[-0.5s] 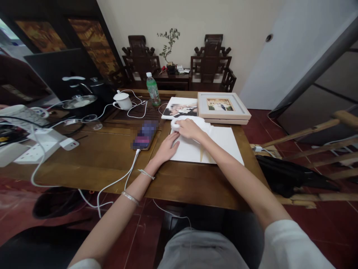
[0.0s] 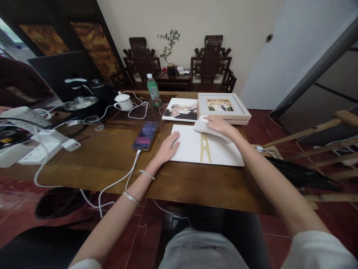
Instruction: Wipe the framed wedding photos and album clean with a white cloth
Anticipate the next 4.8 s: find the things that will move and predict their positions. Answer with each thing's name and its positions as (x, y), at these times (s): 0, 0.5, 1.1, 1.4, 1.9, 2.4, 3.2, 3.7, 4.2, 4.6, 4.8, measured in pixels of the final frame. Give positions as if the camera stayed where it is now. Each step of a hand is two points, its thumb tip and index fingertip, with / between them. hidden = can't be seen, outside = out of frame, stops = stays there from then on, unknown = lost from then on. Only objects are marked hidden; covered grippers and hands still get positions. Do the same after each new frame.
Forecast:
white cloth: (211, 128) (237, 158) (225, 128) (230, 146) (229, 139) (233, 149) (226, 129) (240, 163) (226, 128) (235, 147) (242, 164)
right hand: (209, 124)/(202, 124) (241, 171)/(231, 173) (225, 136)/(219, 138) (232, 159)/(222, 159) (227, 152)/(218, 148) (234, 163)/(223, 160) (223, 137)/(217, 137) (241, 179)/(231, 178) (223, 134)/(218, 133) (234, 158)/(225, 157) (244, 177)/(234, 178)

